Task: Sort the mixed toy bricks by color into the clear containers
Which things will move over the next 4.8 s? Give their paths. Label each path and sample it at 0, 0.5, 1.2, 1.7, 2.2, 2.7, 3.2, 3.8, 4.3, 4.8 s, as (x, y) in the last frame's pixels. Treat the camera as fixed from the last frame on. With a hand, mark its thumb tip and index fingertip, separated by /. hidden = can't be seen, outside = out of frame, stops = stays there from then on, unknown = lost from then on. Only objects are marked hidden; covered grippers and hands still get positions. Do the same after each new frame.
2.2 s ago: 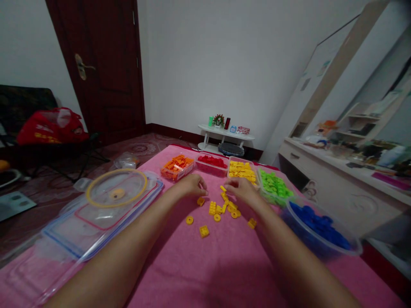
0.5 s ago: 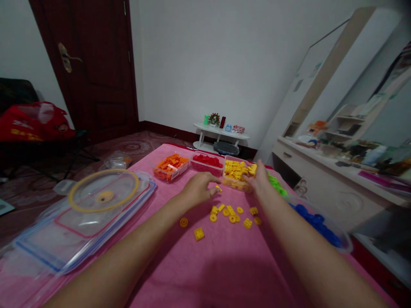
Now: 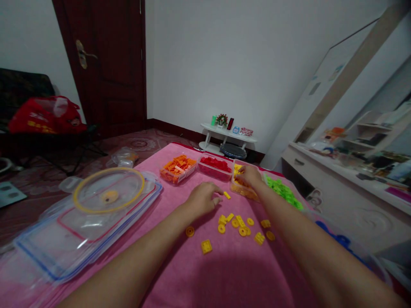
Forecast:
handful of yellow bricks: (236, 223) (236, 223) (239, 224) (232, 220) (240, 203) (248, 209) (251, 177) hidden hidden hidden
left hand: (221, 199)/(223, 194) (229, 239)/(233, 219) (227, 221)/(230, 219) (224, 220)/(226, 215) (232, 193)/(233, 182) (233, 201)/(238, 192) (217, 196)/(218, 192) (192, 239)/(199, 234) (213, 233)/(219, 233) (205, 261)/(213, 260)
right hand: (238, 176)/(239, 173) (219, 191)/(221, 190) (242, 223)/(239, 217) (236, 227)/(231, 223) (243, 195)/(239, 199) (250, 192)/(243, 195) (274, 151)/(258, 158) (243, 244)/(244, 232) (252, 216)/(247, 212) (267, 247)/(258, 239)

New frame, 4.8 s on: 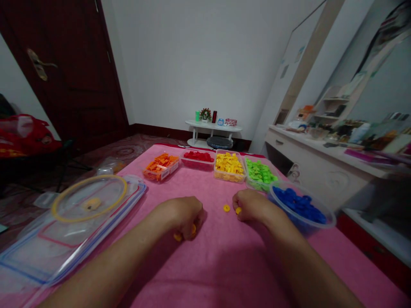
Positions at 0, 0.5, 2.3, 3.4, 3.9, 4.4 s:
square yellow brick: (193, 228) (203, 206) hidden hidden hidden hidden
left hand: (187, 239)/(195, 237) (202, 209)/(202, 206) (191, 176)/(191, 181) (191, 177)/(191, 182) stops
right hand: (244, 218)/(237, 213) (225, 211)/(224, 207) (222, 145)/(221, 153) (240, 194)/(242, 196) (224, 161)/(227, 162) (100, 211)/(100, 201)

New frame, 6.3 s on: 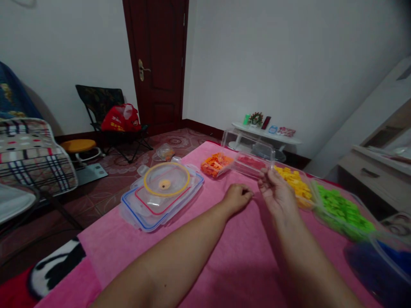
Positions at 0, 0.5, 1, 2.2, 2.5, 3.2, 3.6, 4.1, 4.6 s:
clear box of orange bricks: (216, 165) (220, 160) (229, 167) (272, 221) stops
clear rectangular lid: (248, 154) (270, 160) hidden (277, 208) (268, 210) (271, 209) (282, 195) (273, 211) (273, 209)
left hand: (252, 194)/(254, 197) (233, 164)/(231, 156) (229, 169)/(229, 170) (249, 184)/(245, 183) (246, 194)/(240, 185) (245, 189)/(244, 184) (253, 179)/(252, 174) (247, 183)/(242, 184) (244, 193)/(241, 191)
right hand: (265, 171)/(269, 169) (286, 181)/(288, 178) unknown

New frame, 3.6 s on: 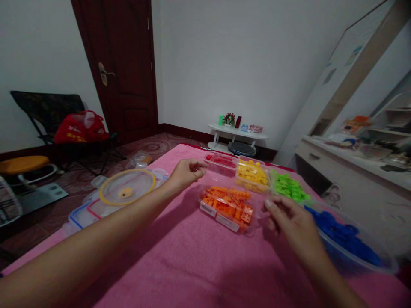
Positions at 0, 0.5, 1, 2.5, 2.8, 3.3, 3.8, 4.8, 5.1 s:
clear box of orange bricks: (226, 209) (226, 209) (226, 209) (227, 208) (226, 208) (228, 212) (228, 213) (231, 217) (229, 219)
clear rectangular lid: (232, 184) (229, 200) (230, 198) (229, 198) (228, 199) (230, 203) (229, 205) (232, 207) (231, 210)
left hand: (208, 173)/(208, 169) (205, 178)/(204, 179) (204, 187)/(204, 186) (207, 190)/(207, 179) (210, 187)/(210, 177) (215, 180)/(211, 180) (211, 184)/(205, 186) (217, 197)/(211, 180) (216, 209)/(209, 185)
right hand: (266, 202)/(267, 209) (265, 209)/(262, 206) (260, 205)/(257, 196) (253, 210)/(258, 197) (252, 212)/(259, 195) (255, 198)/(253, 201) (252, 194)/(248, 199) (259, 203)/(258, 194) (254, 210)/(247, 211)

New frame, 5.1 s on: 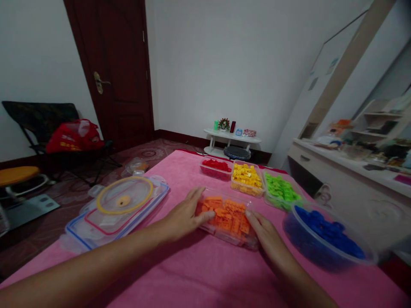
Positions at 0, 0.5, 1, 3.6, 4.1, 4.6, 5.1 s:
clear box of orange bricks: (225, 221) (216, 217) (228, 201) (335, 249) stops
clear rectangular lid: (226, 212) (216, 209) (230, 193) (338, 241) stops
round tub of blue bricks: (328, 238) (328, 238) (328, 238) (227, 208) (227, 212) stops
round lid with yellow rim: (125, 195) (125, 195) (125, 195) (125, 197) (142, 158) (242, 194) (225, 199)
left hand: (211, 212)/(205, 189) (201, 196)/(204, 191) unknown
right hand: (247, 211)/(242, 212) (241, 213)/(232, 217) (246, 198)/(242, 199) (253, 202)/(251, 196) (256, 197)/(249, 197) unknown

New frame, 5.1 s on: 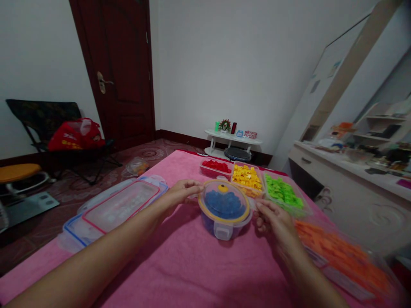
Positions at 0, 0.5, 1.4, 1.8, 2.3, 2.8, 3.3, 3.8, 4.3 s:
round tub of blue bricks: (224, 214) (224, 214) (225, 215) (226, 215) (226, 212) (195, 172) (172, 162) (170, 162) (172, 165)
round lid with yellow rim: (224, 201) (226, 203) (226, 203) (227, 204) (227, 201) (195, 160) (172, 153) (169, 155) (172, 157)
clear box of red bricks: (216, 168) (216, 168) (216, 168) (216, 168) (216, 168) (216, 168) (216, 168) (207, 167) (210, 211)
left hand: (205, 190)/(206, 190) (209, 191)/(212, 189) (206, 190)/(205, 191) (207, 193)/(206, 192) (211, 189)/(206, 193) (179, 161)/(177, 162) (163, 155)/(162, 154) (162, 155)/(161, 154) (162, 155)/(160, 160)
right hand: (256, 203)/(256, 203) (253, 202)/(253, 207) (248, 203)/(246, 205) (248, 204)/(246, 204) (249, 203)/(248, 204) (252, 203)/(247, 207) (222, 185)/(219, 180) (213, 173)/(213, 175) (231, 234)/(226, 237)

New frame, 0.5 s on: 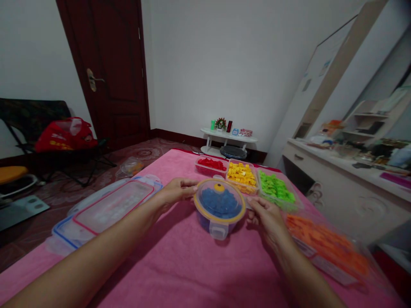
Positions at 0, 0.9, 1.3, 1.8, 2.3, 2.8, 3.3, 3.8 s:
round tub of blue bricks: (219, 210) (219, 211) (220, 212) (220, 208) (189, 170) (167, 160) (164, 161) (167, 164)
round lid with yellow rim: (220, 200) (220, 200) (221, 201) (221, 198) (189, 158) (167, 152) stops
clear box of red bricks: (211, 166) (211, 166) (211, 166) (211, 166) (211, 166) (211, 166) (202, 165) (204, 208)
left hand: (203, 189)/(207, 187) (201, 188)/(200, 189) (202, 190)/(200, 190) (206, 187)/(200, 191) (173, 159)/(172, 161) (158, 154)/(156, 153) (156, 154)/(155, 153) (156, 154)/(154, 159)
right hand: (247, 198)/(247, 203) (242, 200)/(239, 202) (242, 200)/(240, 200) (242, 200)/(242, 200) (246, 200)/(241, 203) (217, 183)/(214, 178) (208, 171)/(208, 173) (225, 230)/(221, 233)

